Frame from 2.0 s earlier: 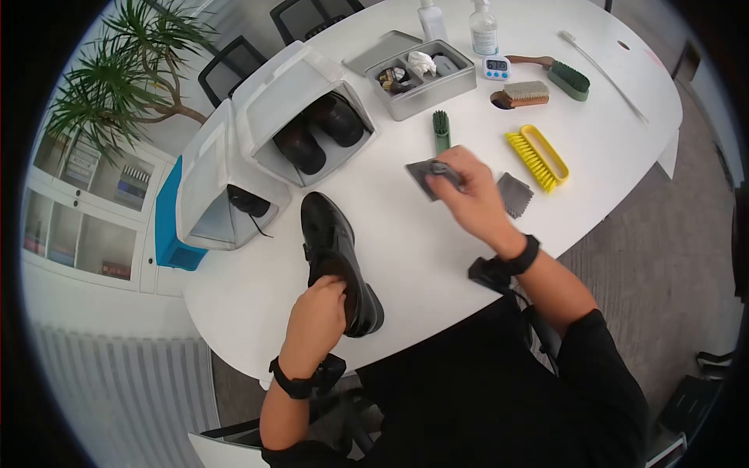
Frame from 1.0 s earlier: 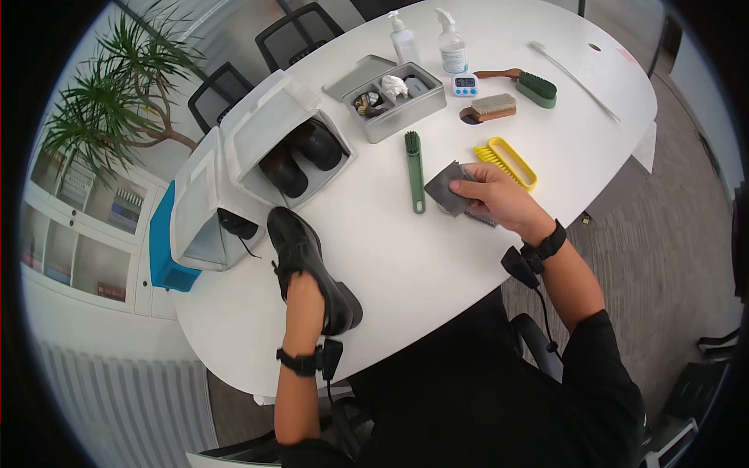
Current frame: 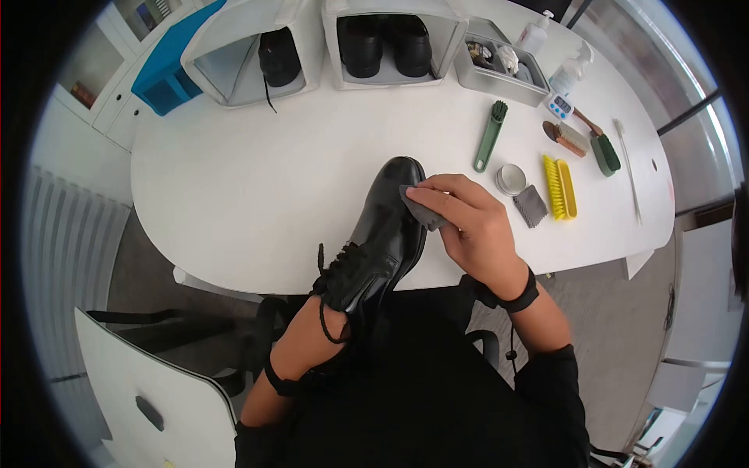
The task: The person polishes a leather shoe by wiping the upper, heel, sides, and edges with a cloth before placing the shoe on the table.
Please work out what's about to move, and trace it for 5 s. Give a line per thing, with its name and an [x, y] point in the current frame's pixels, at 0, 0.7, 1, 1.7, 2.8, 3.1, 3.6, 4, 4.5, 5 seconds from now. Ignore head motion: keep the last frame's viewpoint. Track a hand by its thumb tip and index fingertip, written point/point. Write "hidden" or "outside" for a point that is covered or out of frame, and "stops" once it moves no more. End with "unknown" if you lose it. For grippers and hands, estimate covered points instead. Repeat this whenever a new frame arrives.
black leather lace-up shoe: [377, 252] [373, 238] [381, 247] [372, 239] stops
gray polishing cloth: [423, 209] [402, 263] [420, 199] [412, 194] [422, 182] [414, 233] [433, 207] [433, 235] [425, 222] [438, 240]
left hand: [350, 315]/[350, 307] [358, 306]/[374, 267] [369, 310]/[385, 277] [360, 305]/[368, 266] [357, 303]/[365, 261] [360, 302]/[365, 262] [361, 299]/[365, 258] [359, 298]/[364, 256] [361, 301]/[367, 257] [360, 295]/[368, 252]
right hand: [450, 218]/[415, 194] [430, 264]/[388, 243] [449, 201]/[404, 183] [442, 197]/[395, 174] [450, 191]/[407, 164] [453, 235]/[397, 216] [466, 221]/[412, 191] [469, 245]/[412, 214] [452, 228]/[406, 204] [473, 257]/[416, 228]

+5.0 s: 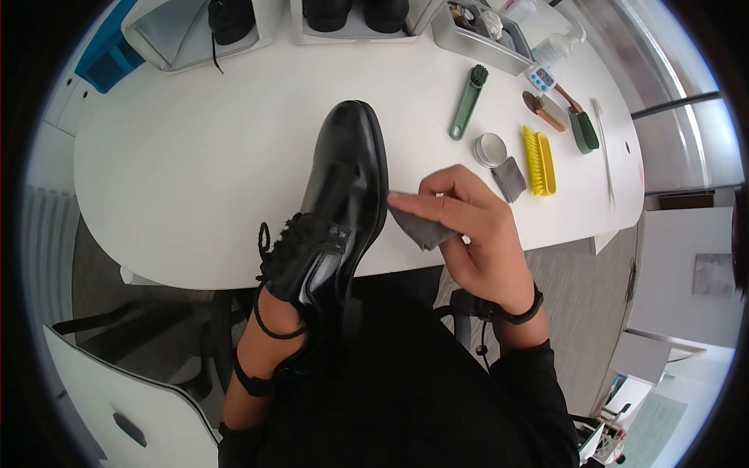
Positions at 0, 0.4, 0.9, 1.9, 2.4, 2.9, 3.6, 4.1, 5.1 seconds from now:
black leather lace-up shoe: [331, 223] [327, 223] [326, 224] [327, 225] [325, 226] [322, 227] [322, 230] [314, 231] [286, 231]
gray polishing cloth: [420, 225] [386, 289] [382, 257] [394, 276] [380, 303] [368, 311] [391, 267] [384, 282] [346, 303]
left hand: [324, 289]/[331, 239] [321, 297]/[323, 247] [322, 290]/[323, 242] [323, 289]/[326, 247] [321, 289]/[324, 247] [323, 286]/[322, 245] [329, 283]/[326, 232] [320, 279]/[317, 241] [277, 293]/[269, 256]
right hand: [460, 244]/[394, 211] [418, 283]/[368, 270] [426, 262]/[359, 233] [434, 278]/[373, 253] [422, 295]/[358, 284] [411, 304]/[348, 295] [427, 275]/[372, 245] [414, 282]/[369, 259] [370, 300]/[337, 285]

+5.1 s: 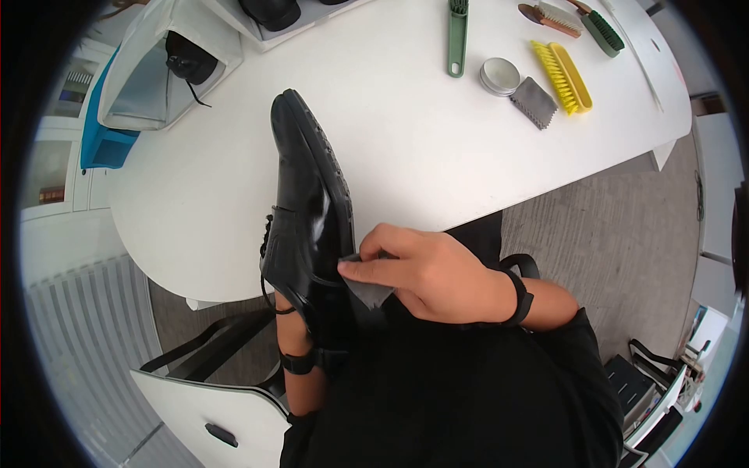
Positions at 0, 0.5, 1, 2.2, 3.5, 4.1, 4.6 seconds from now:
black leather lace-up shoe: [311, 225] [313, 225] [309, 230] [327, 220] [333, 198] stops
gray polishing cloth: [367, 285] [384, 239] [343, 219] [360, 223] [393, 189] [346, 170] [333, 179]
left hand: [316, 285]/[303, 252] [298, 287]/[284, 263] [316, 280]/[311, 248] [345, 269]/[326, 220] [358, 287]/[359, 283] [357, 282]/[357, 285] [363, 282]/[365, 282]
right hand: [394, 276]/[354, 269] [427, 239]/[360, 218] [400, 221]/[333, 195] [387, 233]/[351, 203] [433, 201]/[381, 167] [377, 167]/[332, 153] [374, 169]/[315, 170]

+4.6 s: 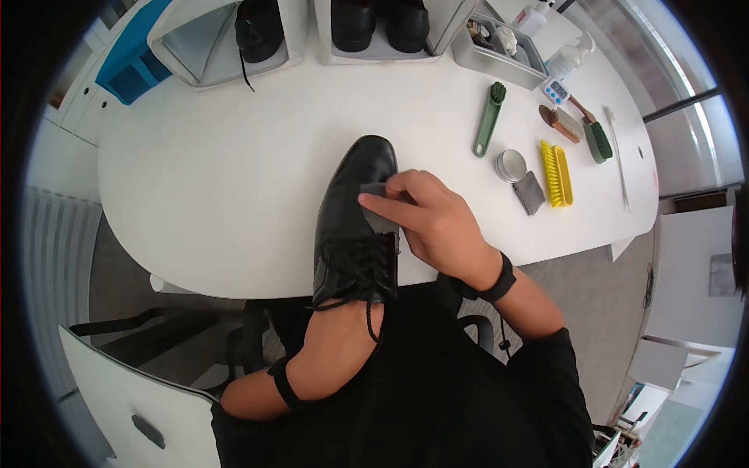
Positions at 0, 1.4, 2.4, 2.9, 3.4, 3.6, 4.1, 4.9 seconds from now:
black leather lace-up shoe: [355, 228] [357, 242] [367, 244] [368, 226] [362, 229] [368, 224] [365, 221] [364, 239]
gray polishing cloth: [378, 211] [329, 216] [318, 244] [351, 151] [338, 165] [357, 145] [394, 147] hidden
left hand: [368, 308]/[368, 309] [384, 308]/[385, 303] [398, 302]/[403, 295] [402, 299]/[402, 293] [395, 302]/[399, 295] [401, 297]/[403, 291] [394, 302]/[396, 295] [379, 300]/[381, 297]
right hand: [411, 214]/[369, 197] [367, 204]/[315, 211] [340, 220]/[306, 243] [375, 132]/[337, 143] [361, 151]/[325, 163] [383, 131]/[339, 138] [408, 155]/[369, 133] [352, 181]/[345, 179]

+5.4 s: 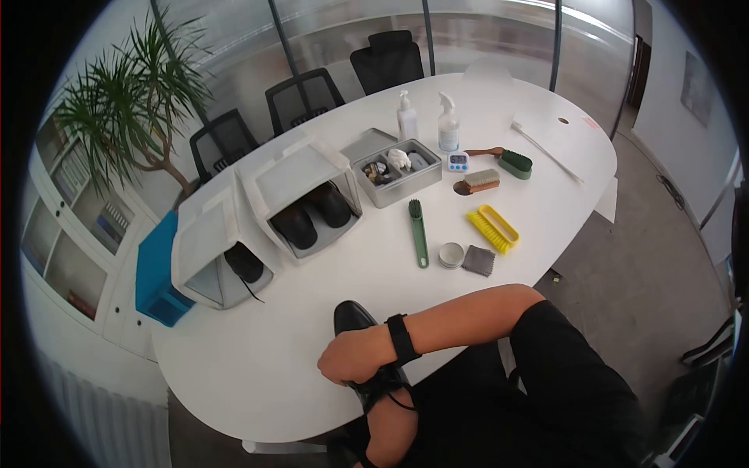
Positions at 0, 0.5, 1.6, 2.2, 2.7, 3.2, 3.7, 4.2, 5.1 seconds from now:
black leather lace-up shoe: [374, 377] [367, 353] [361, 358] [367, 354] [369, 362] [370, 364] [353, 372] [340, 338] [344, 338]
gray polishing cloth: hidden hidden [388, 327] [395, 317] [360, 340] [364, 303] [367, 269] [359, 283] [355, 285]
left hand: [401, 397]/[400, 398] [401, 395]/[398, 388] [410, 393]/[411, 395] [402, 396]/[402, 395] [399, 403]/[400, 398] [400, 402]/[399, 399] [361, 403]/[358, 392] [343, 362]/[345, 356] [346, 356]/[348, 352]
right hand: [353, 373]/[348, 377] [349, 317]/[340, 317] [389, 334]/[390, 332] [401, 319]/[395, 315] [374, 337]/[360, 337] [374, 340]/[358, 346] [375, 274]/[361, 268] [371, 283]/[358, 279] [371, 283]/[359, 284]

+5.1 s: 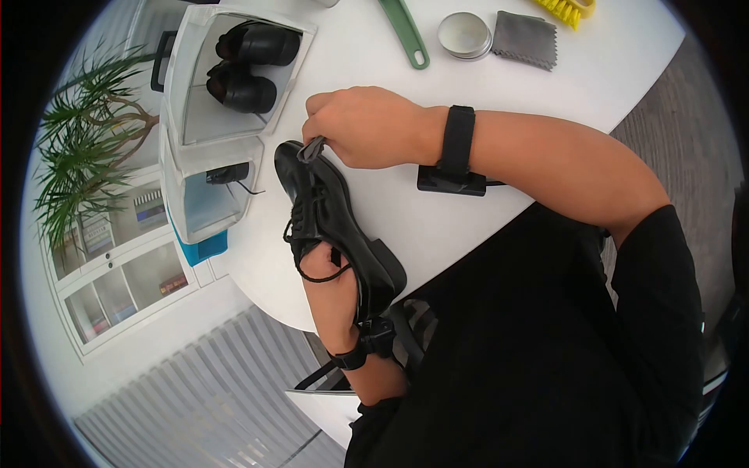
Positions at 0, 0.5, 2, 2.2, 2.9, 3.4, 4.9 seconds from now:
black leather lace-up shoe: [334, 225] [333, 225] [333, 225] [333, 225] [333, 227] [333, 229] [320, 232]
gray polishing cloth: [311, 150] [312, 151] [313, 158] [312, 159] [311, 162] [312, 161] [319, 176]
left hand: [342, 251]/[344, 242] [343, 252]/[346, 241] [344, 248]/[344, 244] [342, 253]/[343, 242] [341, 252]/[343, 239] [339, 251]/[331, 225] [317, 262]/[315, 234]
right hand: [336, 134]/[321, 141] [336, 137]/[322, 143] [337, 142]/[325, 148] [336, 143]/[324, 149] [332, 152]/[327, 153] [339, 144]/[323, 150] [349, 164]/[338, 168]

